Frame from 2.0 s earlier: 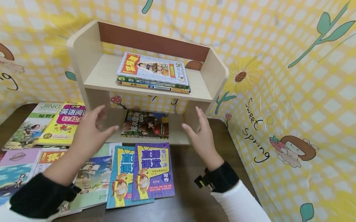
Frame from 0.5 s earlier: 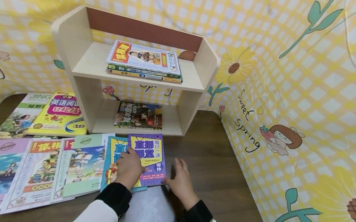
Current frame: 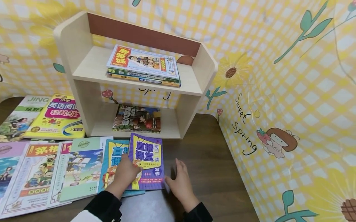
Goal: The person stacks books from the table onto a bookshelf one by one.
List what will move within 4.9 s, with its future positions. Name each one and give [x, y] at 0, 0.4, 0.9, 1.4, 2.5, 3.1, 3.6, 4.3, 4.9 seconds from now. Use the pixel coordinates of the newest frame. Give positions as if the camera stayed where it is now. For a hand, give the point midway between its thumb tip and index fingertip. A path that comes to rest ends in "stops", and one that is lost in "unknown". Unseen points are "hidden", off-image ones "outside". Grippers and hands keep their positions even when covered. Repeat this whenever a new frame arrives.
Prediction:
purple book with yellow title panel: [147, 161] [149, 157] [146, 154] [144, 161] [144, 163] [140, 147] [136, 137] [136, 128] [137, 126]
left hand: [128, 160] [132, 156] [129, 155] [122, 159] [117, 158] [112, 149] [110, 141] [117, 129] [121, 128]
right hand: [165, 167] [161, 159] [157, 156] [157, 157] [158, 151] [159, 138] [149, 139] [148, 133] [148, 131]

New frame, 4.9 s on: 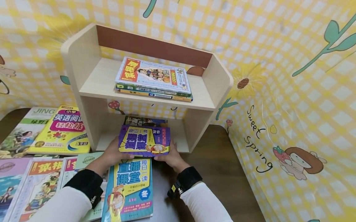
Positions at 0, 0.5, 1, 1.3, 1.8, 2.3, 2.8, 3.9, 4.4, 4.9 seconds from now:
purple book with yellow title panel: [145, 140] [147, 130] [147, 124] [147, 123] [147, 124] [149, 137] stops
blue book with yellow title panel: [129, 187] [129, 187] [129, 187] [129, 187] [129, 187] [129, 187] [129, 184] [136, 181] [137, 175] [140, 173]
left hand: [127, 142] [132, 136] [130, 133] [130, 131] [127, 133] [111, 159] [114, 178] [118, 170] [117, 166] [115, 161]
right hand: [155, 145] [156, 141] [157, 137] [157, 136] [156, 138] [166, 164] [168, 180] [154, 177] [153, 176] [158, 168]

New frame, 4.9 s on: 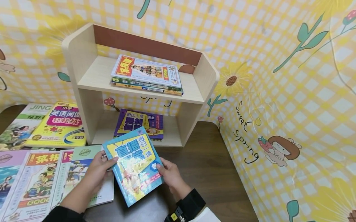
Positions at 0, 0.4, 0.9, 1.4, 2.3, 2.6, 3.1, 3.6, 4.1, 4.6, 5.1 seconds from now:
blue book with yellow title panel: [134, 165] [140, 165] [142, 171] [138, 161] [135, 141] [136, 139] [137, 137] [138, 133] [139, 127] stops
left hand: [110, 153] [111, 158] [114, 163] [113, 159] [111, 146] [113, 143] [116, 141] [119, 138] [121, 132] [122, 130] [120, 129]
right hand: [152, 159] [156, 156] [156, 157] [160, 145] [150, 144] [149, 143] [147, 142] [150, 141] [152, 135] [152, 132] [150, 131]

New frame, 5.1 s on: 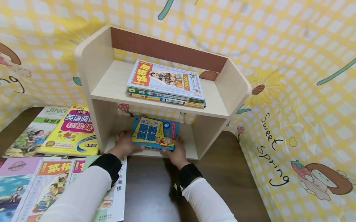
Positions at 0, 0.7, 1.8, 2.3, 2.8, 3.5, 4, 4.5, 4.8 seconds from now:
pale green book with white stripe: [109, 195] [109, 195] [109, 195] [97, 199] [101, 196] [108, 197] [139, 195] [141, 181] [145, 182]
left hand: [134, 137] [120, 147] [84, 182] [87, 192] [88, 183] [98, 180] [126, 177] [127, 169] [129, 171]
right hand: [165, 141] [169, 156] [168, 180] [165, 182] [162, 182] [154, 180] [151, 173] [154, 176] [158, 174]

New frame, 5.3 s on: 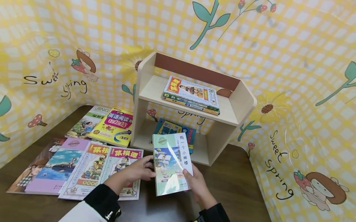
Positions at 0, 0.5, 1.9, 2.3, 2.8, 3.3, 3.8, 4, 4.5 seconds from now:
pale green book with white stripe: [172, 163] [172, 166] [172, 172] [170, 165] [170, 159] [169, 153] [179, 136] [185, 123] [189, 101]
left hand: [152, 164] [150, 163] [151, 157] [148, 154] [147, 153] [144, 150] [152, 134] [158, 121] [165, 96]
right hand: [180, 163] [180, 163] [181, 164] [187, 156] [194, 150] [190, 159] [201, 146] [206, 134] [209, 109]

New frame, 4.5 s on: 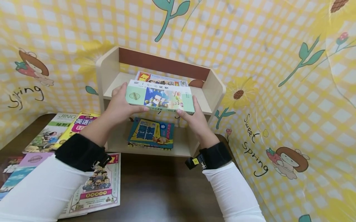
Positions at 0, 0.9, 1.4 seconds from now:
pale green book with white stripe: [160, 96] [161, 86] [161, 83]
left hand: [133, 94] [143, 86] [144, 83]
right hand: [181, 102] [177, 92] [176, 89]

